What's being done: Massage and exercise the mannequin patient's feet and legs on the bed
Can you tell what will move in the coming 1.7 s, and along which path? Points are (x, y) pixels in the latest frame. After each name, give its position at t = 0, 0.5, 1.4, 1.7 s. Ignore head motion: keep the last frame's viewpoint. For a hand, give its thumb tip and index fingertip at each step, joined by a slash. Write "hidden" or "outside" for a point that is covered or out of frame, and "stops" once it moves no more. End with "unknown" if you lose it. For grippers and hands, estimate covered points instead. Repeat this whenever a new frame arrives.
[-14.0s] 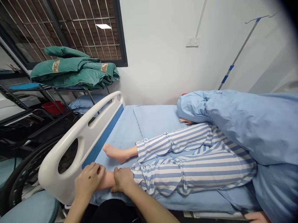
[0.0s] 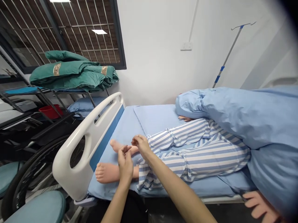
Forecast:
left hand: (128, 150)/(127, 146) (137, 137)/(139, 140) (165, 131)/(167, 132) (167, 133)/(169, 133)
right hand: (135, 139)/(134, 141) (142, 136)/(141, 140) (171, 126)/(171, 130) (178, 125)/(178, 129)

